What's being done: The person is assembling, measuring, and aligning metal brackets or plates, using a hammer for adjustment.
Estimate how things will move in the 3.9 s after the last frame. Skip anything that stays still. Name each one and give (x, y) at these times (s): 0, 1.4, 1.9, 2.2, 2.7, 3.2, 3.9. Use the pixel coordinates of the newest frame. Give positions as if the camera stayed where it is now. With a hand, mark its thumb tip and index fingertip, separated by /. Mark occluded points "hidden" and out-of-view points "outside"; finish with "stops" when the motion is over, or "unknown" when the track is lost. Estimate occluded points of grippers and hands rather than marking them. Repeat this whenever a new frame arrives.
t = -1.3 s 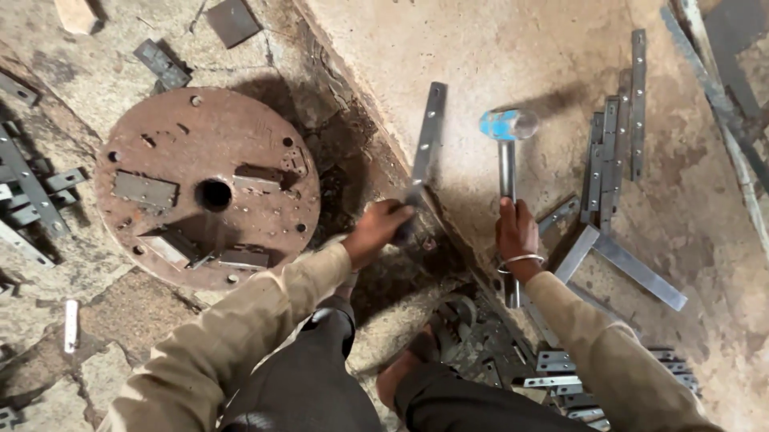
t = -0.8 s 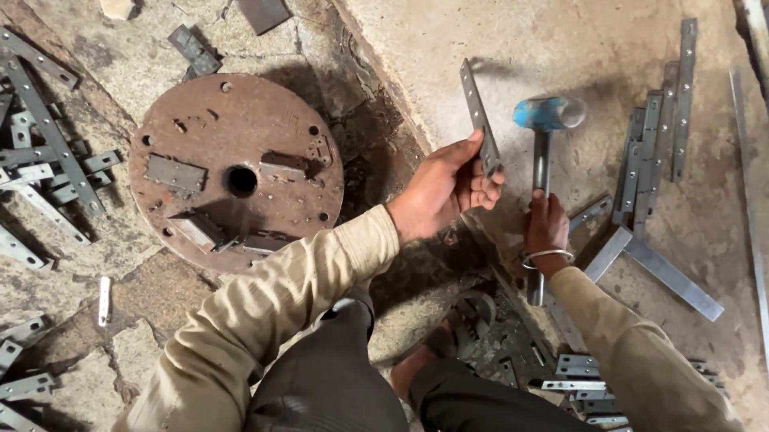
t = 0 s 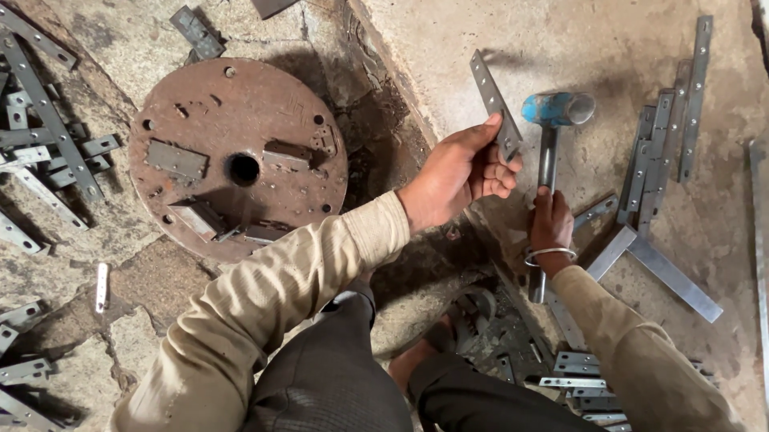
blue-headed hammer with steel handle: (549, 158) (530, 172) (526, 171) (512, 170) (542, 170) (562, 162) (559, 167)
flat steel strip with holes: (496, 106) (465, 106) (459, 133) (456, 136) (489, 124) (501, 110) (450, 148)
left hand: (491, 116)/(510, 148) (445, 175)/(440, 190) (436, 207)/(431, 225) (435, 210)/(424, 228) (480, 162)/(506, 185) (492, 135)/(516, 157) (427, 210)/(423, 224)
right hand: (544, 187)/(537, 205) (538, 211)/(529, 226) (529, 205)/(524, 219) (522, 204)/(527, 225) (538, 196)/(544, 209) (561, 188)/(550, 212) (544, 192)/(544, 188)

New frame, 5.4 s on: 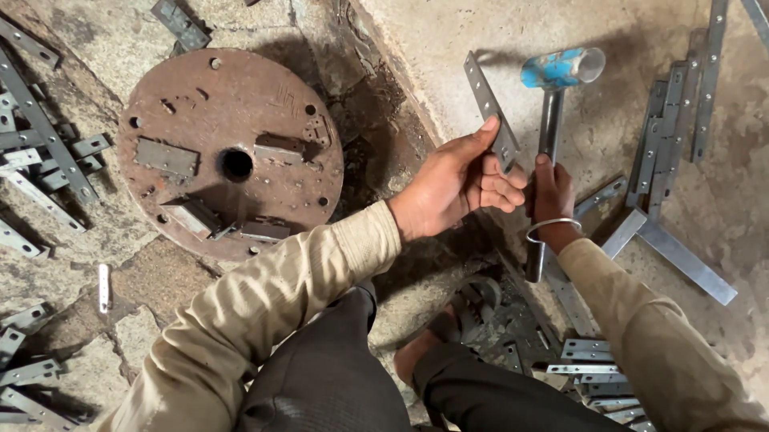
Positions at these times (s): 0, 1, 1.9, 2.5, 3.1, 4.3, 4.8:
blue-headed hammer with steel handle: (552, 124) (549, 123) (550, 122) (551, 122) (546, 123) (580, 140) (709, 134)
flat steel strip with holes: (491, 110) (487, 119) (498, 119) (498, 119) (446, 135) (470, 110) (486, 109)
left hand: (482, 122)/(493, 165) (485, 123)/(508, 153) (475, 95)/(511, 157) (479, 100)/(499, 131) (426, 203)/(435, 216) (412, 147)/(415, 135) (410, 161)/(412, 151)
right hand: (543, 155)/(534, 177) (540, 154)/(533, 178) (545, 159)/(533, 164) (542, 157)/(530, 171) (537, 158)/(531, 181) (567, 188)/(559, 197) (639, 198)/(615, 206)

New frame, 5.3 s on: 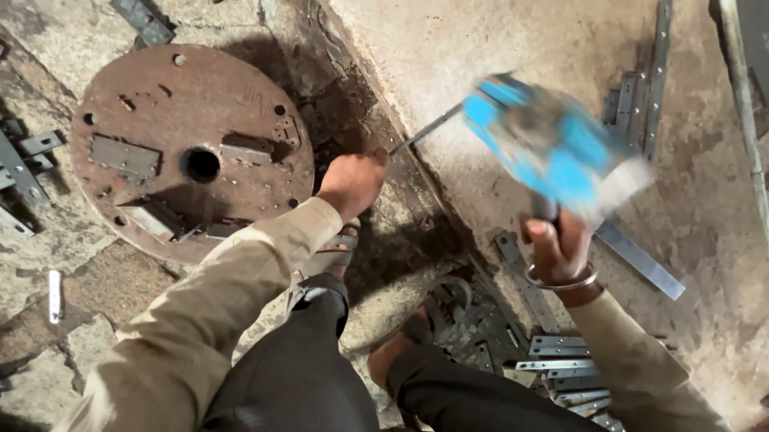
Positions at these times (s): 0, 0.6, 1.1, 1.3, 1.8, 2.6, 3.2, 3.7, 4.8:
blue-headed hammer with steel handle: (547, 186) (552, 185) (534, 161) (539, 130) (514, 146) (530, 145) stops
flat steel strip with holes: (435, 125) (434, 127) (413, 137) (413, 138) (407, 149) (489, 133) (486, 133) (486, 133) (464, 146)
left hand: (374, 171)/(373, 157) (364, 182)/(364, 168) (348, 187)/(346, 179) (343, 191)/(343, 183) (340, 204)/(339, 197) (465, 113)/(508, 175) (459, 117)/(499, 173) (460, 117)/(503, 172) (462, 218)/(446, 226)
right hand: (535, 216)/(522, 218) (551, 193)/(535, 204) (534, 190)/(531, 201) (541, 181)/(530, 205) (518, 185)/(515, 206) (524, 174)/(518, 182) (522, 173)/(517, 189) stops

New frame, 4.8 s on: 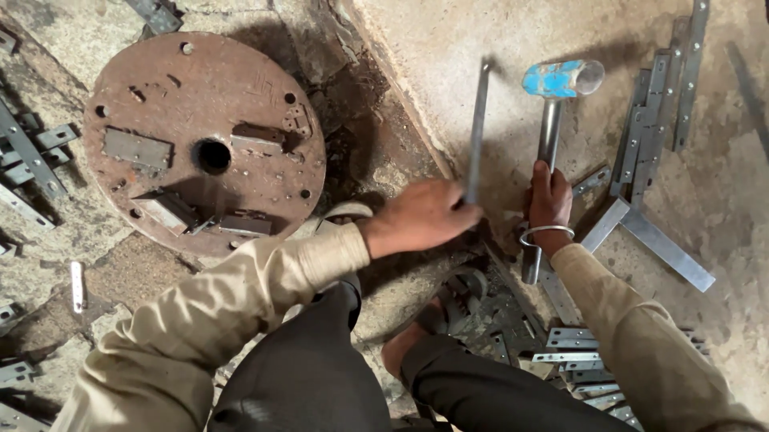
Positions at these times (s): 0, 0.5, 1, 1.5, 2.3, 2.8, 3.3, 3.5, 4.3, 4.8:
blue-headed hammer with steel handle: (549, 132) (546, 135) (504, 133) (519, 113) (496, 131) (517, 126) (528, 104) (600, 129) (535, 143) (537, 141)
flat steel strip with holes: (477, 134) (509, 40) (511, 38) (454, 41) (510, 49) (506, 41) (478, 68) (479, 87) (464, 98) (492, 58)
left hand: (474, 210)/(457, 217) (426, 102)/(430, 87) (439, 106)/(427, 94) (424, 104)/(419, 87) (430, 107)/(430, 93) (428, 107)/(424, 98) (408, 124)/(414, 97) (406, 135)/(406, 111) (464, 184)/(464, 184) (464, 63)/(515, 119)
right hand: (540, 161)/(534, 184) (538, 170)/(535, 189) (526, 170)/(526, 182) (521, 163)/(523, 184) (504, 171)/(511, 187) (518, 168)/(521, 190) (534, 160)/(530, 177) (566, 165)/(558, 178) (525, 173)/(526, 188) (527, 171)/(527, 186)

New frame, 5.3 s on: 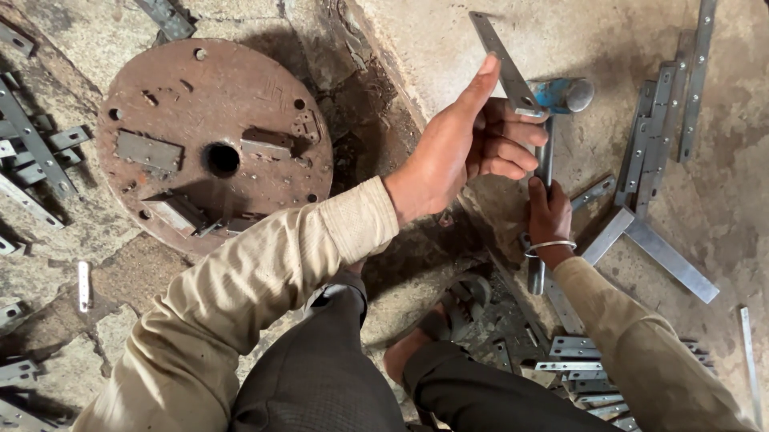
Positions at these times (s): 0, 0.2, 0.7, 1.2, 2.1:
blue-headed hammer with steel handle: (546, 149) (547, 148) (538, 148) (588, 158) (536, 176)
flat steel strip with holes: (505, 66) (506, 65) (444, 110) (447, 126) (441, 137)
left hand: (482, 71)/(534, 123) (482, 70)/(530, 125) (417, 162)/(418, 193) (406, 173)/(394, 205) (401, 181)/(387, 213)
right hand: (535, 178)/(533, 194) (535, 178)/(534, 193) (528, 178)/(528, 197) (557, 193)/(549, 199) (534, 200)/(535, 204)

